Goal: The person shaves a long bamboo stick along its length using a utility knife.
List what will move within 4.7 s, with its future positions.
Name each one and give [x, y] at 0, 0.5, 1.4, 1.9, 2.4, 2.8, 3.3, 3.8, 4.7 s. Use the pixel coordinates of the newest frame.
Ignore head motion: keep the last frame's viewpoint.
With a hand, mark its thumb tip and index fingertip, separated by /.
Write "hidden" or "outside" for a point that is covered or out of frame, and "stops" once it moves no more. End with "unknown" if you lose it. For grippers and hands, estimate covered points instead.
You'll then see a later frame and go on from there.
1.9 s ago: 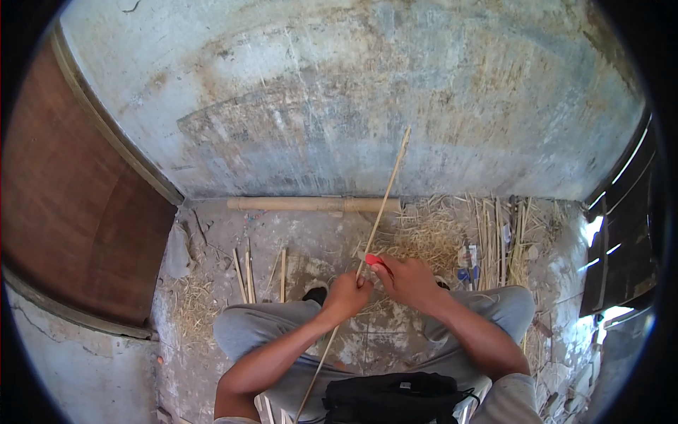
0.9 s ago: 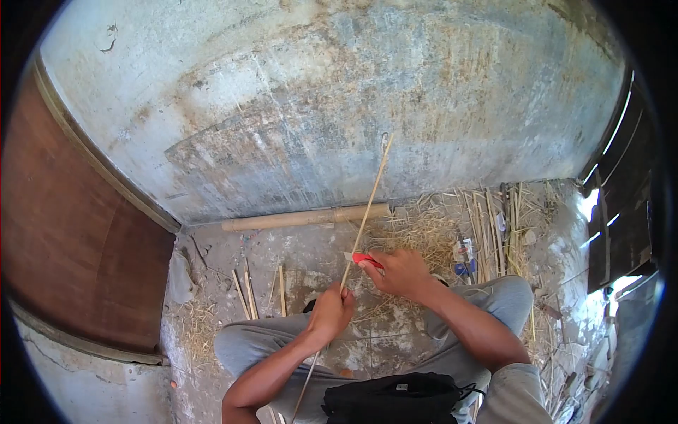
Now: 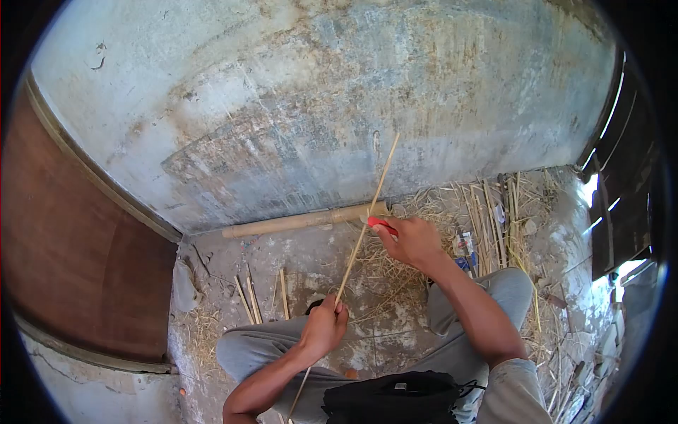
long thin bamboo stick: [346, 276] [344, 290] [352, 285] [344, 276] [340, 274] [337, 276] [343, 280] [344, 281] [349, 302]
red utility knife: [378, 224] [401, 204] [391, 213] [390, 223] [356, 267] [352, 271] [369, 242] [379, 221] [409, 205]
left hand: [346, 307]/[337, 312] [341, 317]/[333, 318] [351, 304]/[345, 304] [340, 286]/[341, 290] [330, 280]/[343, 289] [329, 279]/[341, 290] [333, 291]/[344, 301] [334, 293]/[344, 305] [341, 306]/[348, 319]
right hand: [378, 230]/[388, 226] [401, 209]/[411, 210] [391, 218]/[401, 220] [385, 230]/[393, 223] [357, 275]/[362, 266] [353, 280]/[361, 272] [369, 249]/[375, 241] [377, 227]/[383, 221] [408, 206]/[418, 210]

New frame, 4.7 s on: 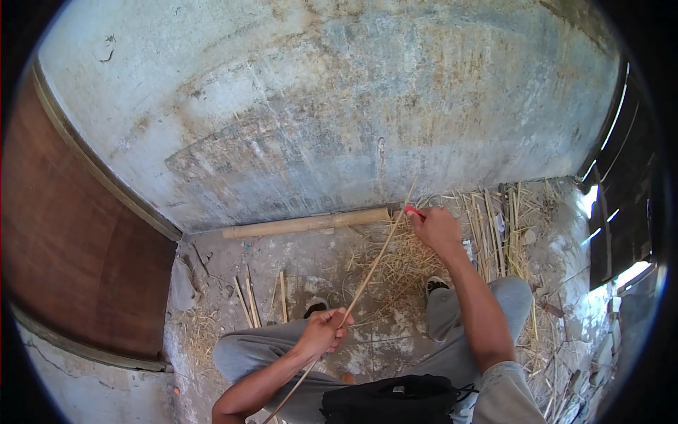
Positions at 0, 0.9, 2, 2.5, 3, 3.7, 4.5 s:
long thin bamboo stick: [352, 305] [346, 298] [341, 283] [343, 280] [353, 291] [349, 286] [341, 282]
red utility knife: [413, 212] [423, 215] [359, 274] [362, 267] [394, 224] [373, 254] [359, 273]
left hand: [344, 309]/[350, 323] [340, 300]/[351, 311] [336, 280]/[348, 293] [336, 283]/[347, 297] [344, 299]/[353, 314] [339, 293]/[350, 307] [335, 281]/[346, 295]
right hand: [412, 213]/[421, 217] [426, 195]/[415, 207] [359, 282]/[369, 276] [362, 274]/[368, 266] [394, 228]/[401, 227] [375, 257]/[381, 254] [358, 281]/[366, 275]

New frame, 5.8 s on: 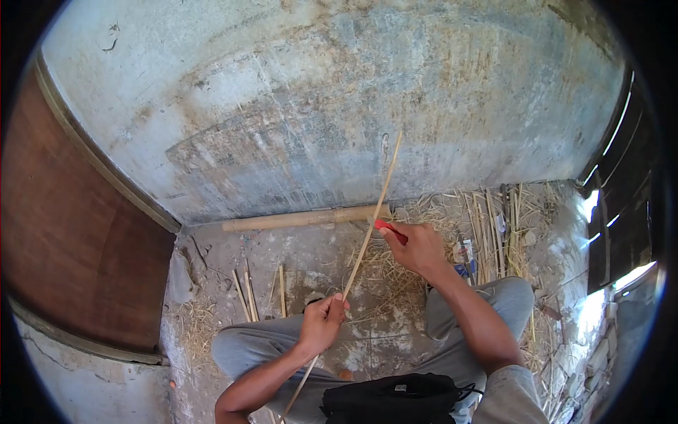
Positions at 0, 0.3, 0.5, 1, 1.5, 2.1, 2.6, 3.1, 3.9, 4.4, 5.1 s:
long thin bamboo stick: [352, 278] [353, 279] [354, 286] [355, 291] [356, 293] [354, 287] [345, 282] [367, 288] [354, 275] [348, 272] [351, 269]
red utility knife: [387, 228] [390, 226] [399, 217] [410, 201] [419, 192] [435, 215] [397, 243] [413, 234] [376, 247] [367, 272] [363, 275]
left hand: [340, 296]/[347, 309] [341, 297]/[348, 312] [343, 301]/[349, 316] [343, 306]/[348, 320] [342, 305]/[350, 322] [342, 297]/[353, 312] [340, 279]/[357, 287] [362, 296]/[373, 300] [341, 289]/[356, 290] [340, 285]/[354, 289] [341, 285]/[351, 292]
right hand: [385, 232]/[391, 225] [389, 230]/[393, 224] [397, 220]/[401, 217] [409, 204]/[418, 207] [421, 194]/[429, 198] [426, 195]/[421, 205] [381, 238]/[381, 252] [393, 234]/[395, 243] [376, 252]/[376, 248] [366, 279]/[368, 268] [362, 283]/[368, 275]

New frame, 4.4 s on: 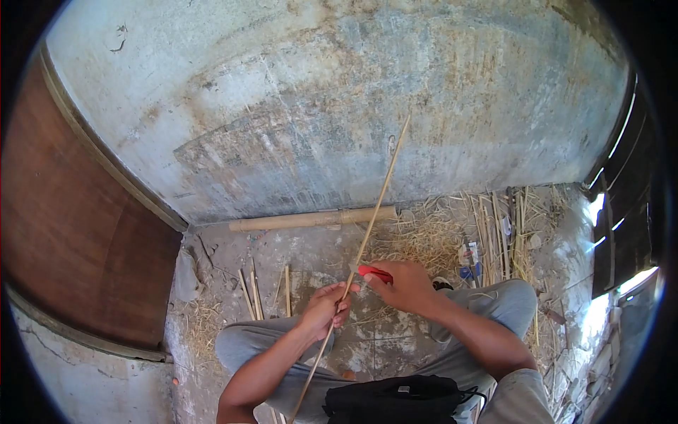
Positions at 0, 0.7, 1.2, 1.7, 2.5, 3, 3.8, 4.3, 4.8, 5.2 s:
long thin bamboo stick: [353, 272] [355, 269] [357, 269] [358, 267] [367, 274] [370, 269] [344, 297] [327, 286] [350, 262] [351, 226]
red utility knife: [371, 272] [368, 275] [370, 269] [373, 264] [404, 226] [415, 210] [419, 209] [437, 199] [427, 212] [438, 202]
left hand: [344, 285]/[358, 289] [345, 285]/[355, 292] [346, 288]/[355, 296] [346, 287]/[355, 298] [350, 302]/[357, 313] [344, 312]/[352, 322] [293, 362]/[306, 369] [282, 351]/[278, 343] [309, 298]/[305, 283] [312, 245]/[308, 236]
right hand: [369, 279]/[372, 268] [366, 283]/[372, 275] [368, 277]/[377, 268] [371, 272]/[379, 262] [400, 231]/[406, 227] [413, 212]/[417, 208] [417, 209]/[422, 205] [433, 197]/[433, 200] [416, 218]/[427, 202] [423, 209]/[441, 189]

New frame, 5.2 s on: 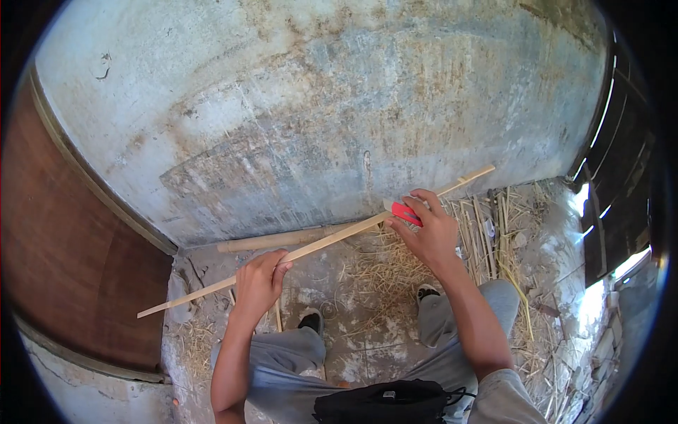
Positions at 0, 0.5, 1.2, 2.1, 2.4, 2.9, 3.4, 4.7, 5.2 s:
long thin bamboo stick: [323, 243] [330, 240] [322, 250] [337, 267] [339, 265] [357, 242] [359, 244] [358, 272] [349, 274]
red utility knife: [405, 214] [401, 215] [395, 224] [363, 264] [374, 255] [393, 238] [397, 233] [365, 285] [350, 303]
left hand: [289, 262]/[284, 255] [296, 258]/[294, 252] [293, 266]/[288, 263] [326, 278]/[321, 272] [325, 279]/[314, 266] [295, 266]/[290, 259] [306, 276]/[303, 268] [334, 301]/[343, 314] [327, 304]/[336, 317]
right hand: [390, 222]/[407, 202] [392, 222]/[405, 205] [389, 231]/[398, 213] [371, 264]/[364, 252] [381, 256]/[375, 246] [399, 238]/[392, 226] [399, 235]/[396, 223] [357, 293]/[368, 288] [347, 310]/[352, 305]

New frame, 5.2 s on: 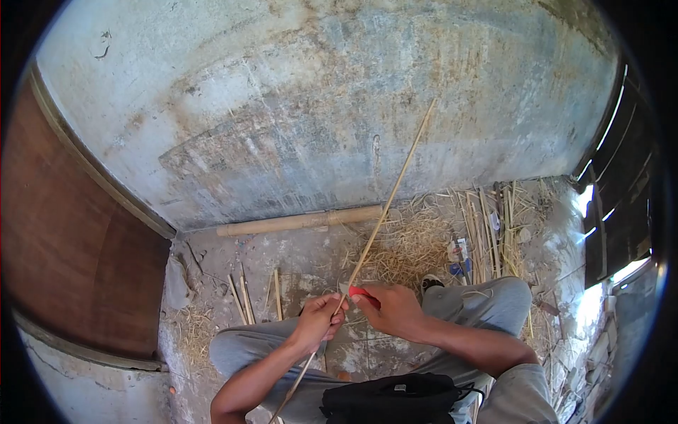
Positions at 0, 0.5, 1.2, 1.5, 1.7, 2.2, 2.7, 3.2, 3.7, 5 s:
long thin bamboo stick: [360, 263] [361, 262] [366, 267] [359, 268] [362, 264] [361, 262] [359, 263] [371, 276] [358, 268] [363, 255]
red utility knife: [361, 294] [366, 283] [393, 234] [358, 294] [363, 283] [360, 296] [361, 290] [408, 230] [366, 284] [393, 227]
left hand: [337, 294]/[346, 308] [336, 297]/[346, 311] [338, 306]/[345, 322] [336, 304]/[343, 319] [337, 304]/[344, 320] [336, 302]/[343, 318] [336, 303]/[343, 317] [342, 315]/[348, 331] [334, 304]/[342, 320] [322, 323]/[329, 339]
right hand: [359, 301]/[364, 296] [362, 288]/[369, 284] [389, 235]/[392, 232] [355, 301]/[361, 296] [359, 289]/[369, 287] [358, 304]/[369, 301] [359, 298]/[370, 295] [405, 230]/[414, 235] [363, 288]/[374, 288] [388, 231]/[397, 235]

